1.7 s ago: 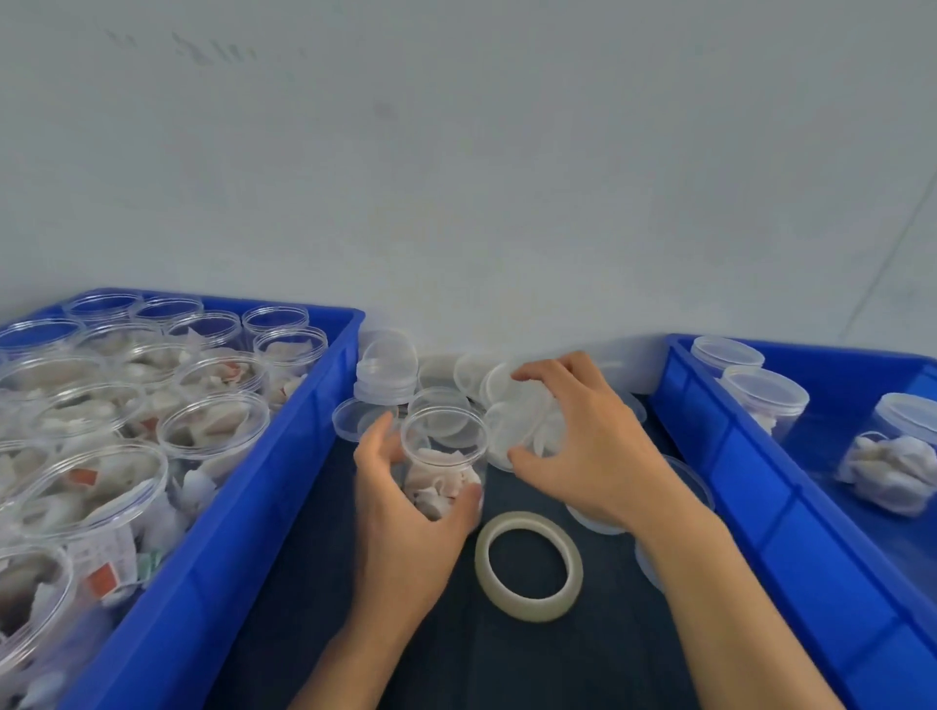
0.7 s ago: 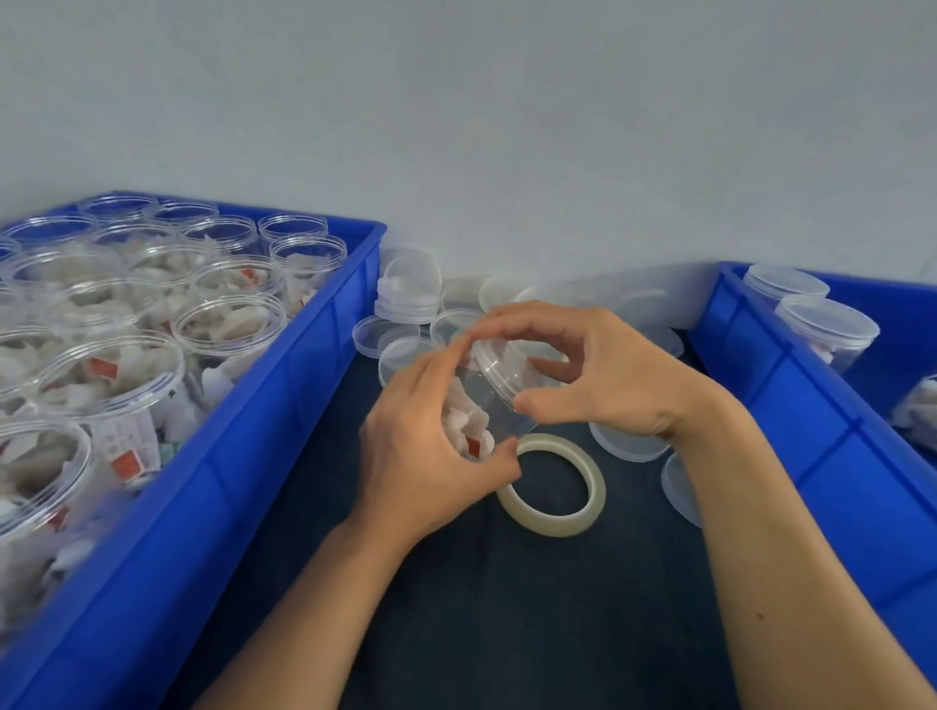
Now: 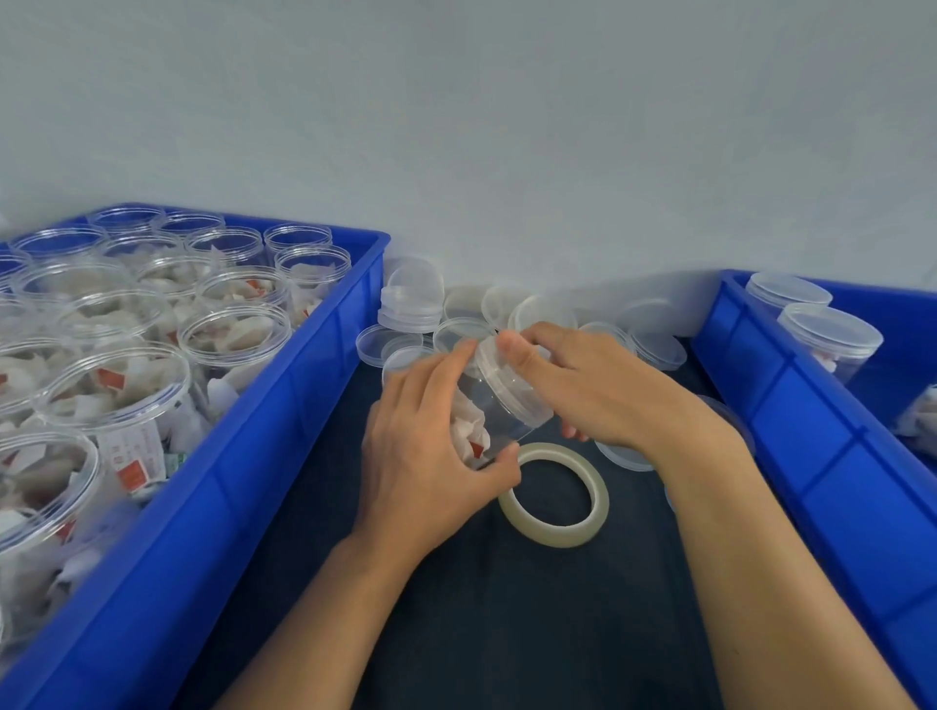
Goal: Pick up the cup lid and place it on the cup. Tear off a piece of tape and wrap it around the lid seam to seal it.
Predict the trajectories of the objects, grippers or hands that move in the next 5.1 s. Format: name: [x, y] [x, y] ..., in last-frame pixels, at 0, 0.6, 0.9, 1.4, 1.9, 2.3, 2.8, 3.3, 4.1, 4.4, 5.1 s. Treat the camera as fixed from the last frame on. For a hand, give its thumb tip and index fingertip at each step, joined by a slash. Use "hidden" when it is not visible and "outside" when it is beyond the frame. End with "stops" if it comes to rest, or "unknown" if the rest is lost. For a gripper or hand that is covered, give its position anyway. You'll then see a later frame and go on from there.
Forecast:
clear plastic cup of tea bags: [480, 411] [482, 408] [475, 407] [441, 399] [446, 390] stops
translucent round cup lid: [512, 379] [506, 374] [500, 366] [442, 354] stops
roll of clear tape: [553, 495] [553, 495] [553, 495] [550, 500] [556, 374] [549, 373] [567, 388] [605, 425] [623, 451] [590, 417] [579, 418]
left hand: [512, 449]/[469, 345] [509, 442]/[459, 344] [516, 440]/[455, 346] [498, 415]/[404, 346] [518, 383]/[511, 340] [509, 375]/[501, 353] [503, 374]/[509, 361] [533, 406]/[536, 398] [547, 426]/[556, 433] [543, 415]/[547, 406] [540, 433]/[531, 410]
right hand: [499, 334]/[501, 346] [477, 386]/[486, 337] [475, 355]/[485, 340] [495, 548]/[543, 506] [531, 394]/[558, 398] [511, 379]/[547, 387] [539, 324]/[562, 365] [562, 372]/[579, 389] [566, 388]/[592, 412] [552, 397]/[580, 405] [545, 415]/[572, 411]

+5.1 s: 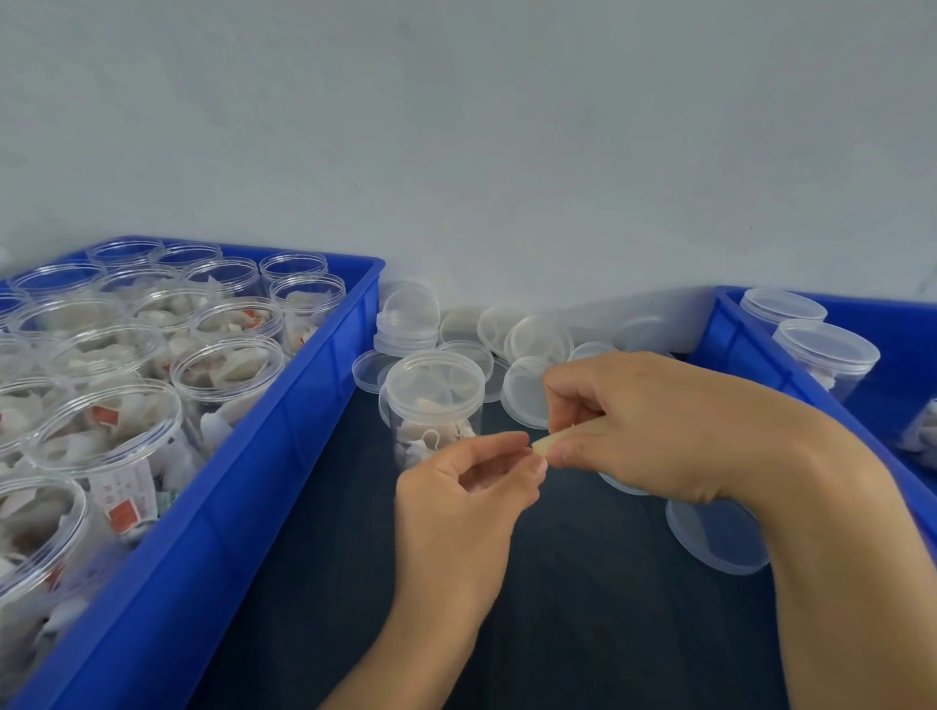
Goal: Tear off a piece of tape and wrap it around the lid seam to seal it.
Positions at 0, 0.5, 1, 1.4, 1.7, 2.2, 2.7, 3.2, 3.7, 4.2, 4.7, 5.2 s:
roll of clear tape: [574, 447] [566, 446] [568, 447] [566, 447] [562, 451] [558, 453] [560, 454] [557, 450] [543, 464] [540, 461] [543, 389] [539, 389]
left hand: [535, 462]/[525, 439] [530, 472]/[515, 447] [532, 473]/[529, 436] [530, 467]/[516, 440] [532, 472]/[520, 446] [533, 480]/[523, 451] [530, 483]/[529, 446] [543, 455]/[561, 475] [548, 485]/[555, 487] [544, 477]/[554, 486] [525, 454]/[529, 456] [508, 445]/[513, 441]
right hand: [539, 446]/[565, 442] [534, 450]/[555, 448] [531, 456]/[556, 453] [536, 454]/[555, 449] [530, 457]/[545, 452] [537, 460]/[550, 455] [526, 463]/[548, 457] [543, 446]/[543, 446] [548, 440]/[533, 446] [542, 440]/[522, 439] [548, 410]/[507, 419] [525, 432]/[503, 416]

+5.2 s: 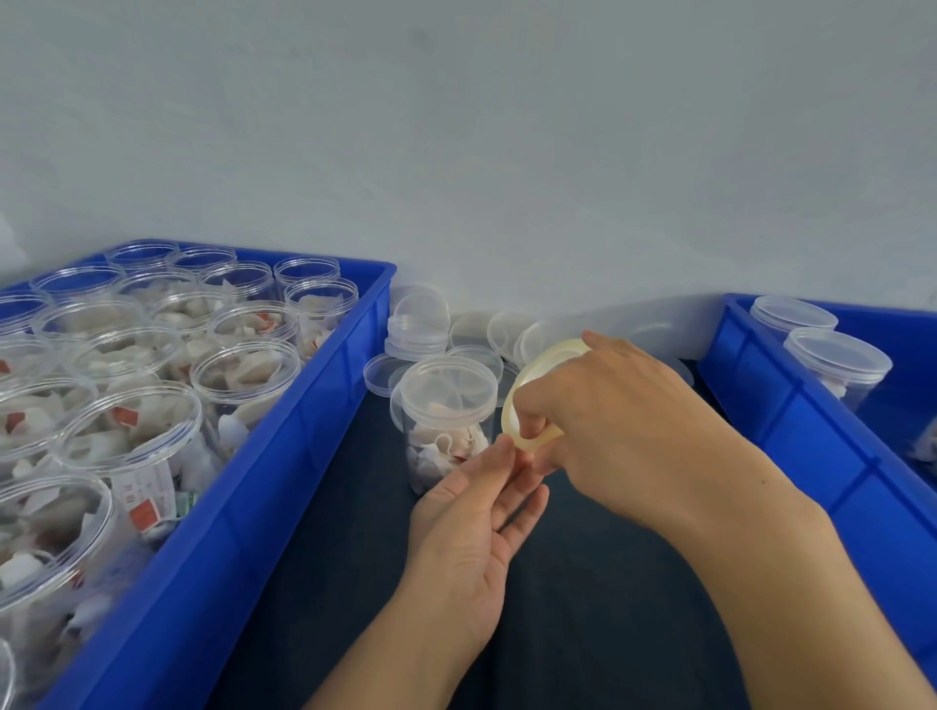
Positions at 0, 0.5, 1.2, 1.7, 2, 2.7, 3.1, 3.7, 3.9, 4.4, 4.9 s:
roll of clear tape: [552, 395] [555, 395] [559, 397] [556, 443] [570, 441] [571, 437] [564, 448] [558, 527] [555, 514] [563, 477] [567, 451]
left hand: [521, 450]/[525, 446] [526, 446]/[530, 447] [539, 456]/[547, 456] [514, 474]/[516, 480] [509, 458]/[520, 467] [512, 446]/[528, 432] [519, 446]/[539, 434] [480, 433]/[483, 417] [482, 432]/[488, 420] [483, 423]/[484, 420] [491, 441]/[433, 374]
right hand: [538, 437]/[517, 421] [539, 435]/[517, 425] [542, 450]/[533, 426] [532, 469]/[538, 445] [532, 450]/[560, 442] [533, 447]/[558, 437] [523, 449]/[561, 443] [495, 459]/[494, 480] [509, 440]/[498, 474] [514, 428]/[507, 456] [522, 416]/[523, 443]

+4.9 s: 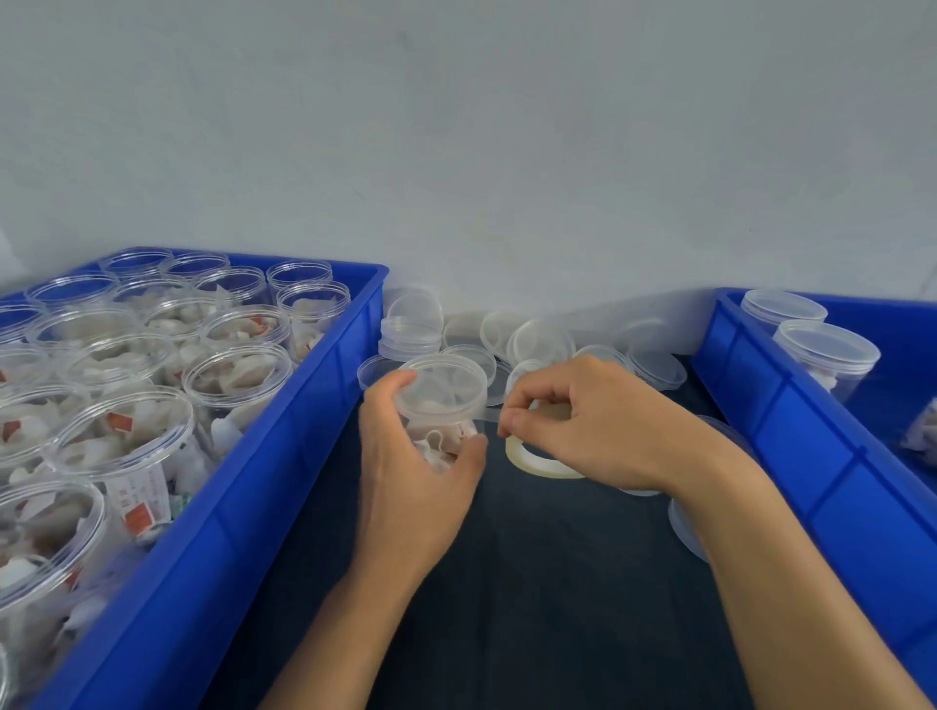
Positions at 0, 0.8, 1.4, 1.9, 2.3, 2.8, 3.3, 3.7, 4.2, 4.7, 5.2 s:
clear plastic cup of tea bags: [441, 427] [467, 461] [465, 462] [455, 467] [458, 469] [464, 471] [456, 467] [450, 473] [456, 479] [460, 480] [439, 467]
translucent round cup lid: [441, 384] [472, 394] [468, 395] [448, 397] [453, 396] [463, 393] [458, 399] [452, 401] [457, 402] [461, 404] [440, 398]
roll of clear tape: [555, 447] [561, 445] [557, 449] [544, 412] [542, 401] [550, 403] [544, 437] [538, 428] [540, 427] [550, 439] hidden
left hand: [482, 439]/[423, 374] [499, 427]/[446, 346] [468, 414]/[449, 367] [456, 405]/[437, 383] [455, 404]/[439, 382] [455, 407]/[447, 383] [472, 410]/[433, 358] [434, 395]/[436, 369] [412, 393]/[442, 393] [408, 387]/[419, 408] [446, 400]/[413, 397]
right hand: [510, 413]/[511, 440] [508, 405]/[520, 436] [505, 404]/[509, 428] [521, 385]/[503, 399] [512, 391]/[503, 401] [513, 401]/[510, 407] [503, 414]/[490, 389] [506, 412]/[481, 387] [503, 408]/[487, 392] [507, 409]/[480, 403] [491, 405]/[493, 365]

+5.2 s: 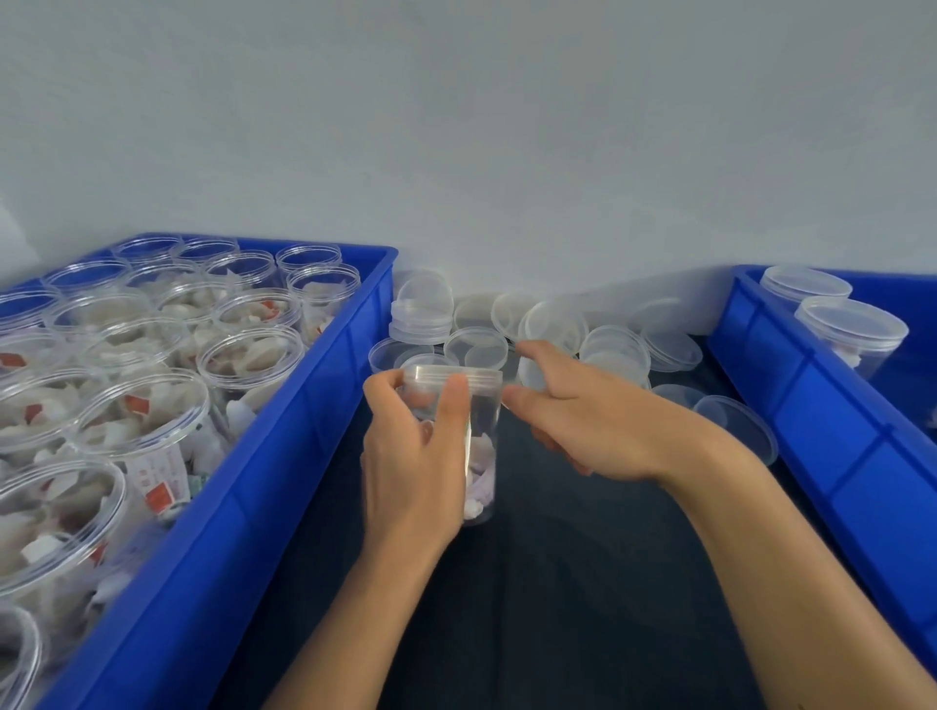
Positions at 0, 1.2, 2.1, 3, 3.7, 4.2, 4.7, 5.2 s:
clear plastic cup of tea bags: [452, 447] [462, 453] [446, 447] [467, 449] [454, 451] [470, 456] [442, 449] [466, 463]
translucent round cup lid: [452, 378] [465, 379] [452, 376] [475, 378] [462, 380] [476, 383] [451, 380] [473, 390]
left hand: [459, 379]/[425, 377] [450, 376]/[438, 379] [475, 380]/[436, 371] [488, 390]/[449, 375] [466, 374]/[457, 381] [496, 391]/[440, 371] [463, 377]/[436, 389] [457, 383]/[462, 392]
right hand: [504, 385]/[505, 345] [512, 378]/[572, 418] [502, 382]/[551, 424] [510, 389]/[541, 441] [514, 388]/[542, 423] [515, 390]/[556, 432] [509, 391]/[525, 440] [509, 390]/[546, 434]

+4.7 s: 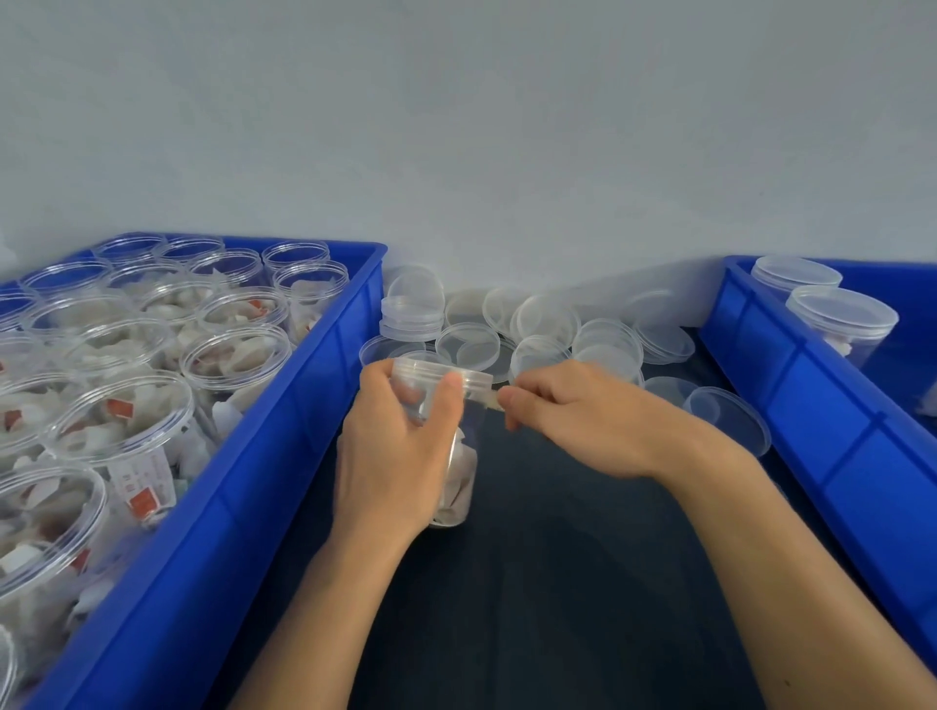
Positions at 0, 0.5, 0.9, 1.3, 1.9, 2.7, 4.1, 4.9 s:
clear plastic cup of tea bags: [433, 447] [458, 460] [454, 455] [441, 450] [466, 461] [444, 452] [437, 448] [459, 461]
translucent round cup lid: [442, 376] [464, 386] [461, 380] [446, 379] [467, 381] [450, 382] [444, 374] [462, 383]
left hand: [454, 373]/[427, 387] [447, 380]/[453, 389] [481, 389]/[448, 356] [456, 376]/[442, 372] [465, 384]/[450, 374] [457, 382]/[450, 380] [482, 397]/[421, 340] [488, 403]/[439, 374]
right hand: [501, 387]/[518, 435] [501, 386]/[539, 429] [492, 388]/[550, 435] [500, 388]/[516, 429] [506, 388]/[531, 433] [500, 389]/[529, 422] [489, 391]/[541, 427] [493, 388]/[541, 437]

